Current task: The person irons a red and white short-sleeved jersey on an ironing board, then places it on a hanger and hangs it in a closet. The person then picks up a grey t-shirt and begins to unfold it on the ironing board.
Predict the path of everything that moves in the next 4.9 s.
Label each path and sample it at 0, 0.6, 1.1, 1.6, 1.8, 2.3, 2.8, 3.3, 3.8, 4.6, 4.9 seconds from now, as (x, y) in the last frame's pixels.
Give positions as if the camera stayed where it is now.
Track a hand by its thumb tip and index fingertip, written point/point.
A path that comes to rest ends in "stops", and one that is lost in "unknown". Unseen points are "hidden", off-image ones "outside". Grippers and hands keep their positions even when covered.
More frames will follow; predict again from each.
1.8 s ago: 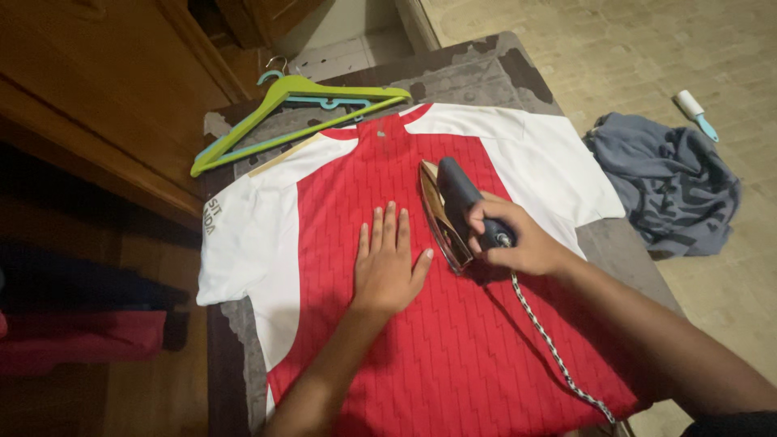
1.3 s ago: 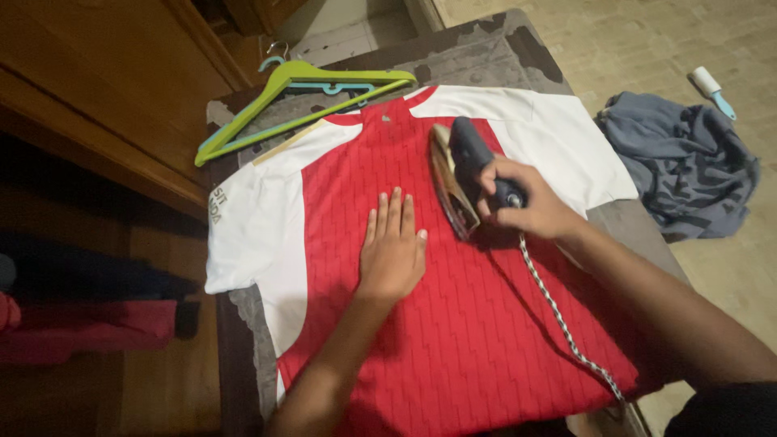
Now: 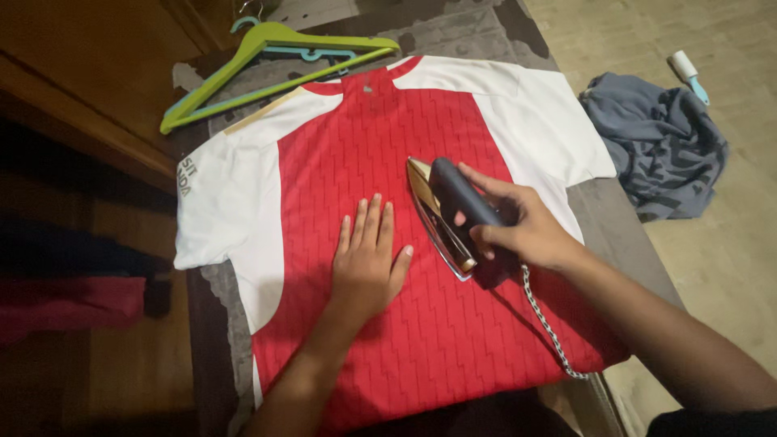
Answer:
dark blue and gold corded iron: (456, 218) (465, 224) (467, 255) (475, 271) (484, 251) (485, 286) (465, 301) (452, 299) (435, 296) (434, 263) (429, 272)
left hand: (409, 250)/(386, 204) (412, 250)/(392, 204) (412, 281)/(386, 231) (422, 319)/(394, 266) (420, 318)/(392, 267) (422, 319)/(395, 267) (419, 316)/(391, 268) (414, 316)/(385, 269) (412, 316)/(375, 272) (412, 317)/(375, 275) (405, 313)/(376, 273)
right hand: (477, 237)/(459, 166) (491, 245)/(470, 174) (502, 281)/(474, 209) (505, 303)/(480, 226) (508, 283)/(496, 206) (493, 311)/(495, 235) (476, 332)/(471, 248) (457, 330)/(453, 246) (449, 325)/(425, 246) (447, 277)/(414, 211) (444, 287)/(407, 224)

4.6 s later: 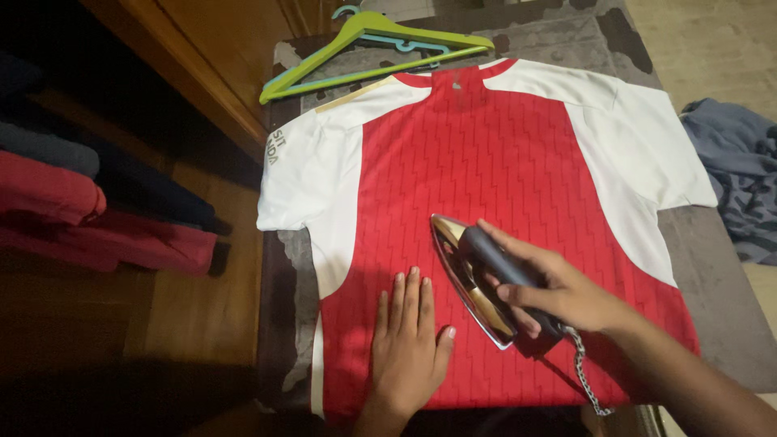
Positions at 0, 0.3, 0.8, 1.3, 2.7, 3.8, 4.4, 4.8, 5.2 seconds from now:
dark blue and gold corded iron: (490, 279) (484, 287) (477, 272) (473, 239) (464, 200) (455, 147) (443, 122) (469, 117) (488, 109)
left hand: (454, 330)/(423, 279) (447, 324)/(425, 278) (433, 309)/(421, 280) (394, 178)/(390, 173) (392, 149)/(374, 117) (388, 129)/(373, 98) (388, 126)/(381, 93) stops
right hand: (503, 296)/(477, 222) (499, 307)/(467, 234) (495, 288)/(456, 219) (483, 248)/(458, 183) (484, 203)/(449, 149) (460, 138)/(442, 92) (446, 99)/(432, 60) (475, 94)/(459, 60) (495, 81)/(484, 43)

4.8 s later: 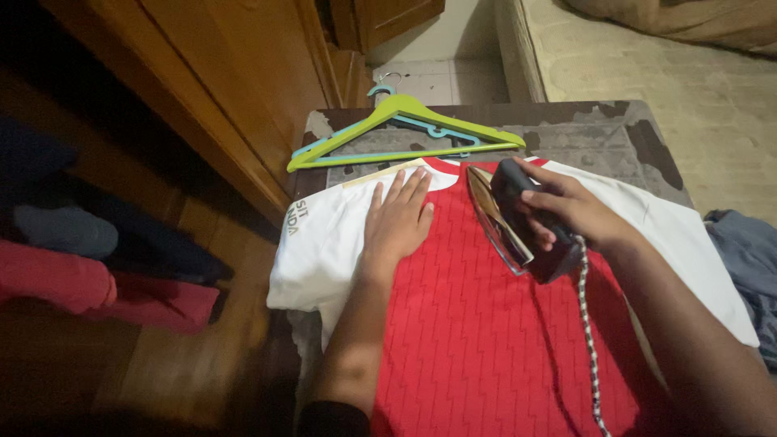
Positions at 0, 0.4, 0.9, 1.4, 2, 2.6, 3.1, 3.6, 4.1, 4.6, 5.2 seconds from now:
dark blue and gold corded iron: (515, 217) (534, 211) (516, 224) (448, 223) (475, 216) (483, 219) (456, 212) (446, 217) (464, 217) (472, 218) (457, 248)
left hand: (429, 207)/(425, 175) (430, 208)/(427, 174) (396, 199)/(397, 181) (397, 215)/(382, 182) (396, 213)/(380, 181) (396, 212)/(380, 180) (397, 212)/(377, 181) (392, 210)/(377, 181) (402, 213)/(389, 182) (407, 213)/(411, 187) (407, 244)/(390, 213)
right hand: (525, 198)/(511, 161) (546, 189)/(536, 149) (522, 203)/(514, 160) (452, 201)/(443, 161) (481, 193)/(469, 158) (489, 199)/(473, 162) (459, 190)/(448, 155) (450, 194)/(439, 159) (468, 192)/(458, 157) (475, 196)/(468, 159) (464, 229)/(453, 188)

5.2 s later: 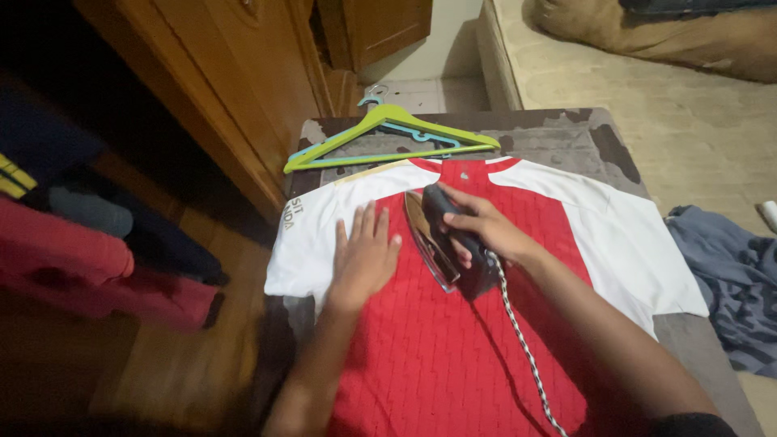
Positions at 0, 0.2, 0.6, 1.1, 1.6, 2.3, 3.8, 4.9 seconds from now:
dark blue and gold corded iron: (442, 238) (440, 235) (455, 243) (451, 246) (445, 242) (428, 272) (426, 316) (441, 289)
left hand: (397, 238)/(381, 210) (403, 297)/(378, 254) (383, 363)/(349, 317) (418, 370)/(379, 319) (412, 382)/(379, 330) (411, 389)/(378, 340) (404, 405)/(369, 355) (403, 402)/(372, 353)
right hand: (447, 219)/(437, 184) (447, 210)/(437, 178) (465, 279)/(465, 218) (463, 292)/(472, 212) (463, 274)/(460, 256) (455, 310)/(450, 295) (463, 363)/(458, 349) (468, 329)/(465, 313)

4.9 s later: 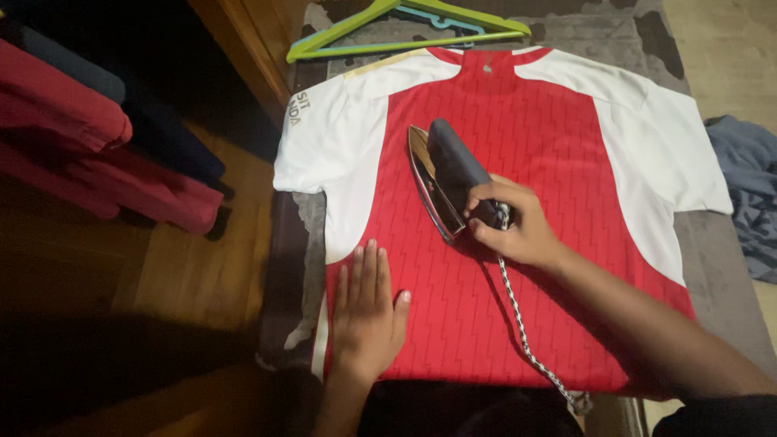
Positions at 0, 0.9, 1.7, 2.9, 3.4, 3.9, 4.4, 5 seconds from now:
dark blue and gold corded iron: (449, 182) (427, 252) (396, 287) (369, 282) (362, 262) (378, 263) (386, 250) (388, 201)
left hand: (408, 294)/(376, 249) (374, 301)/(350, 258) (330, 314)/(315, 273) (333, 314)/(309, 278) (339, 319)/(306, 277) (340, 329)/(325, 267) (344, 289)/(325, 272) (330, 206)/(309, 169)
right hand: (475, 223)/(473, 206) (432, 324)/(434, 296) (392, 388)/(395, 355) (374, 374)/(371, 351) (379, 336)/(382, 315) (427, 310)/(422, 304) (434, 294)/(426, 285) (407, 253)/(404, 237)

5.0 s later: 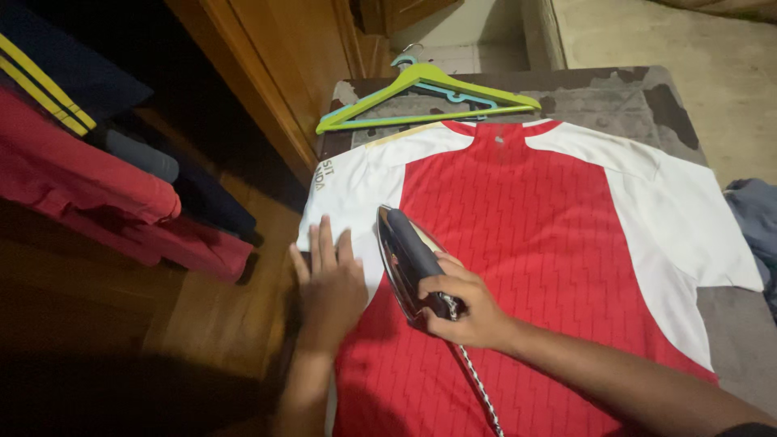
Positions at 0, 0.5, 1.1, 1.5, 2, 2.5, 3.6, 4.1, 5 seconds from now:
dark blue and gold corded iron: (410, 262) (419, 254) (416, 247) (426, 208) (423, 211) (430, 202) (455, 174) (474, 172) (408, 198)
left hand: (358, 264)/(342, 230) (375, 215)/(363, 187) (378, 218)/(358, 189) (378, 219)/(358, 190) (381, 221)/(358, 192) (380, 220)/(355, 190) (379, 220)/(357, 190) (379, 218)/(356, 188) (368, 193)/(358, 170)
right hand: (427, 312)/(425, 297) (435, 303)/(431, 286) (439, 289)/(434, 274) (437, 245)/(435, 229) (442, 250)/(441, 233) (446, 241)/(445, 223) (470, 211)/(473, 195) (490, 209)/(490, 191) (430, 232)/(427, 215)

